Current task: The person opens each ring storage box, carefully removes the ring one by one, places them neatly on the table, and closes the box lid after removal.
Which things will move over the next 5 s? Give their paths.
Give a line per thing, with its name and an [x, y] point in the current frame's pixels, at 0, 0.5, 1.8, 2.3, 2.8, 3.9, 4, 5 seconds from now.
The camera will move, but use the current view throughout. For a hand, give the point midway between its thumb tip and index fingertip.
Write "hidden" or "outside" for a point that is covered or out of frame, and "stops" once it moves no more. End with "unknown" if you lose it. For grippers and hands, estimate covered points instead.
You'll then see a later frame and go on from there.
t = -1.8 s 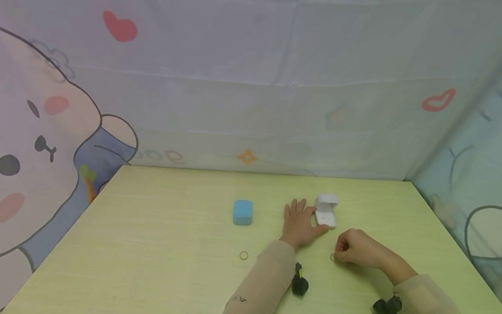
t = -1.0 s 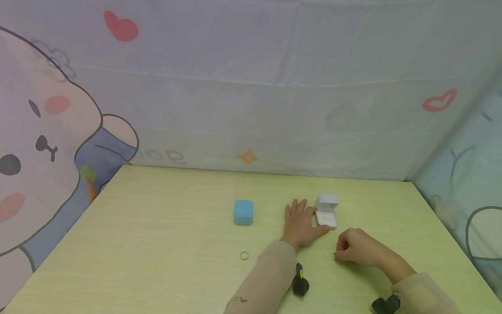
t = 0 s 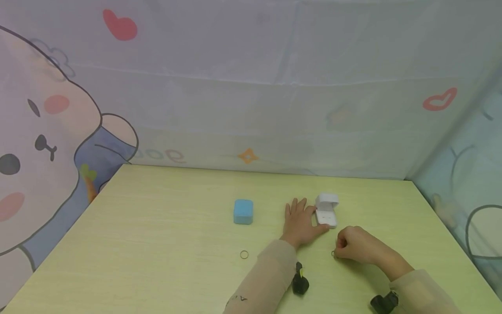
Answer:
right hand: [330, 247] [328, 238] [328, 214] [331, 207] [332, 204] [332, 196] [332, 195] [328, 191]

